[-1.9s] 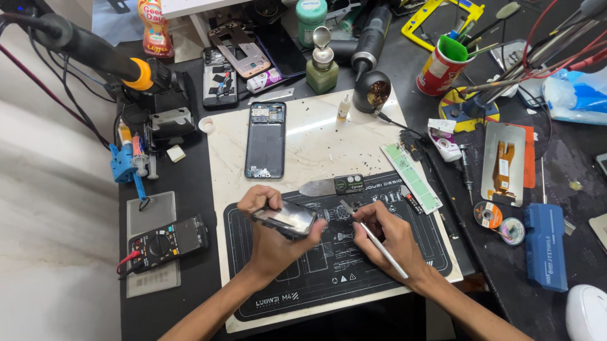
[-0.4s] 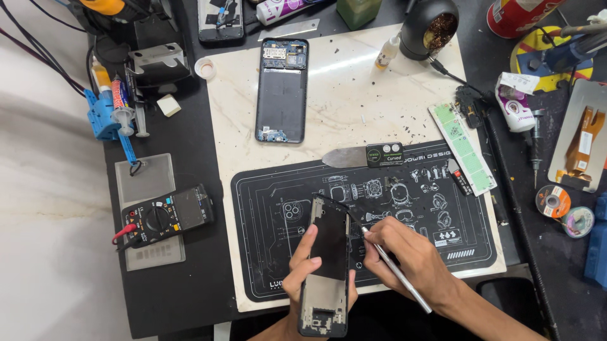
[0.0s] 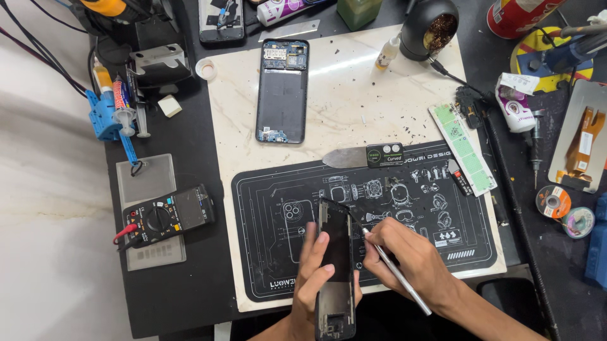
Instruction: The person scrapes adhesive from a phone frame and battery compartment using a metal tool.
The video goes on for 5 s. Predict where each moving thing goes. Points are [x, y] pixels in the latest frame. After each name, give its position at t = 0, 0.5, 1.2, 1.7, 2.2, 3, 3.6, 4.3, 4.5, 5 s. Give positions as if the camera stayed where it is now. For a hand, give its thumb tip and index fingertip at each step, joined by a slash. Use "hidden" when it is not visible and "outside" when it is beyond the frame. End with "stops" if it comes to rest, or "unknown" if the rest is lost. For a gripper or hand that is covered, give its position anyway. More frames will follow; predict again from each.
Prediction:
black and silver phone frame: [336, 270] [318, 262] [299, 252] [323, 265] [338, 271] [315, 260] [312, 259] [327, 265] [317, 261] [306, 254]
silver precision knife: [390, 263] [389, 264] [389, 256] [398, 260] [397, 263] [389, 268] [398, 273] [387, 269] [385, 266] [386, 263]
left hand: [355, 269]/[348, 271] [348, 272]/[310, 250] [327, 266]/[291, 231] [350, 273]/[322, 258] [356, 274]/[337, 271] [338, 275]/[308, 248] [338, 273]/[306, 244] [351, 276]/[321, 259] [343, 275]/[311, 252] [332, 271]/[300, 237]

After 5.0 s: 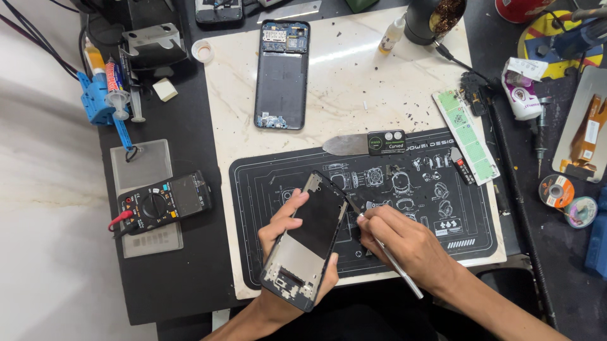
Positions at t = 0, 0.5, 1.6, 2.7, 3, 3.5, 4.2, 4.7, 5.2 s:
black and silver phone frame: [305, 241] [301, 240] [325, 247] stops
silver precision knife: [386, 250] [394, 246] [420, 270] [414, 262] [418, 265] [416, 262] [409, 253] [411, 253] [414, 258]
left hand: [332, 257]/[299, 223] [329, 255]/[294, 217] [351, 268]/[321, 225] [348, 264]/[320, 217] stops
right hand: [361, 234]/[369, 228] [369, 232]/[370, 220] [389, 249]/[397, 236] [385, 243]/[392, 231] [388, 241]/[395, 231] [385, 243]/[392, 229] [384, 239]/[389, 225] [382, 238]/[390, 227] [383, 237]/[394, 229]

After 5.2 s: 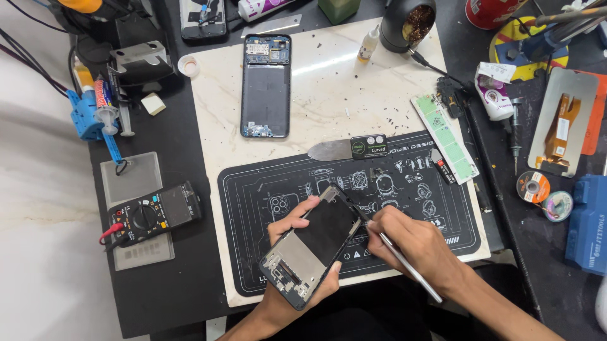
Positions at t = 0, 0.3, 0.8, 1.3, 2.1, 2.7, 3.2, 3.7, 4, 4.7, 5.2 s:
black and silver phone frame: [311, 247] [313, 247] [313, 248] [315, 250] [355, 272] [355, 272] [355, 272] [357, 272] [358, 273] [350, 271] [321, 249]
silver precision knife: [399, 257] [395, 251] [411, 265] [418, 265] [421, 272] [415, 276] [413, 279] [410, 279] [413, 278] [407, 270] [409, 266]
left hand: [338, 267]/[308, 223] [338, 267]/[308, 223] [338, 266]/[307, 224] [342, 267]/[310, 229] [366, 280]/[357, 278] [365, 276]/[358, 276] [367, 280]/[359, 278] [364, 277]/[359, 282] [363, 274]/[360, 283] [364, 275]/[352, 271] [346, 267]/[314, 227]
right hand: [369, 237]/[379, 229] [369, 235]/[373, 222] [378, 243]/[387, 236] [384, 236]/[393, 232] [382, 243]/[396, 239] [379, 248]/[392, 245] [378, 250]/[392, 248] [375, 248]/[389, 247] [374, 246]/[388, 245] [375, 243]/[386, 235] [380, 242]/[385, 232]

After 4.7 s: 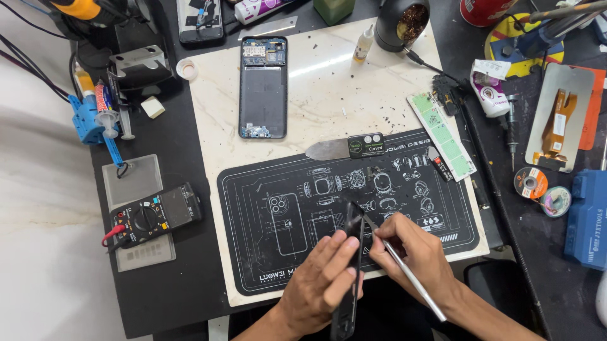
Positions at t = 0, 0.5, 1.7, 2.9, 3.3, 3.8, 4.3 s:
black and silver phone frame: [348, 271] [319, 249] [324, 252] [349, 268] [331, 257] [311, 240] [309, 237]
silver precision knife: [405, 269] [406, 265] [401, 266] [405, 266] [410, 254] [424, 268] [425, 267]
left hand: [362, 275]/[350, 270] [344, 267]/[312, 227] [348, 270]/[319, 231] [363, 276]/[352, 265] [355, 273]/[327, 240] [338, 261]/[306, 214] [333, 259]/[304, 211]
right hand: [373, 243]/[384, 235] [377, 242]/[383, 232] [375, 244]/[383, 235] [376, 238]/[384, 230] [386, 227]/[394, 217] [399, 244]/[390, 205] [395, 247]/[402, 232]

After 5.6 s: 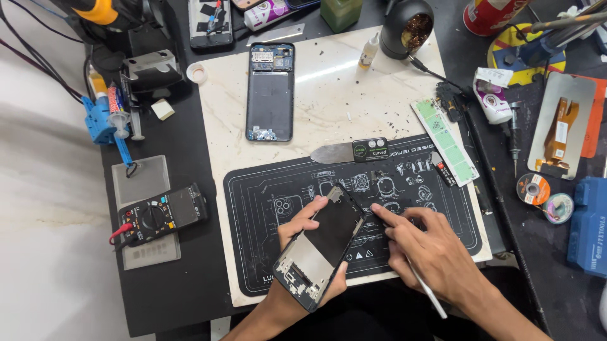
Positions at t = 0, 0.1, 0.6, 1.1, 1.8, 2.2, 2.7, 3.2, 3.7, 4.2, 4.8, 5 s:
black and silver phone frame: [320, 247] [319, 248] [338, 262] [356, 271] [332, 258] [315, 242] [322, 251] [322, 249] [319, 241] [318, 240] [326, 248] [335, 259]
silver precision knife: [415, 273] [415, 266] [415, 268] [414, 270] [410, 271] [410, 268] [406, 267] [407, 262] [407, 261] [408, 258] [440, 252] [440, 250]
left hand: [346, 265]/[315, 225] [345, 266]/[316, 225] [360, 273]/[337, 250] [367, 280]/[360, 277] [355, 274]/[330, 244] [340, 264]/[310, 217] [342, 276]/[321, 223] [339, 276]/[321, 222] [337, 271]/[308, 189] [336, 267]/[304, 185] [299, 204]/[385, 212] [310, 203]/[395, 231]
right hand: [394, 252]/[396, 236] [399, 251]/[401, 237] [386, 248]/[394, 239] [383, 250]/[393, 243] [382, 250]/[389, 241] [382, 246]/[386, 236] [379, 249]/[384, 238] [381, 242]/[383, 230] [381, 241]/[385, 229] [383, 240]/[386, 229] [411, 219]/[410, 209] [412, 217]/[411, 206]

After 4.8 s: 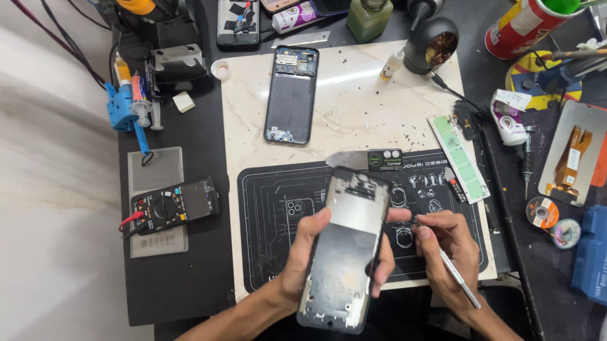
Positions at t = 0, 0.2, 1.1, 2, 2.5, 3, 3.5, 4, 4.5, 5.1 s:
black and silver phone frame: [345, 250] [353, 262] [378, 291] [390, 276] [393, 280] [389, 269] [391, 269] [379, 250] [369, 250] [355, 248]
silver precision knife: [450, 265] [450, 264] [477, 240] [513, 224] [515, 231] [509, 232] [499, 230] [505, 231] [502, 234] [500, 236]
left hand: [323, 205]/[404, 220] [333, 205]/[412, 239] [388, 249]/[429, 303] [396, 226]/[448, 284] [390, 228]/[454, 305] [366, 195]/[463, 278] [366, 198]/[463, 277] [367, 207]/[412, 193] [353, 211]/[395, 182] [338, 217]/[361, 174]
right hand: [423, 230]/[422, 220] [423, 229]/[423, 218] [461, 219]/[427, 212] [478, 201]/[463, 202] [491, 203]/[472, 226] [501, 200]/[457, 215] [491, 206]/[451, 221] [533, 204]/[455, 210] [532, 207]/[451, 215] [531, 207]/[450, 218]

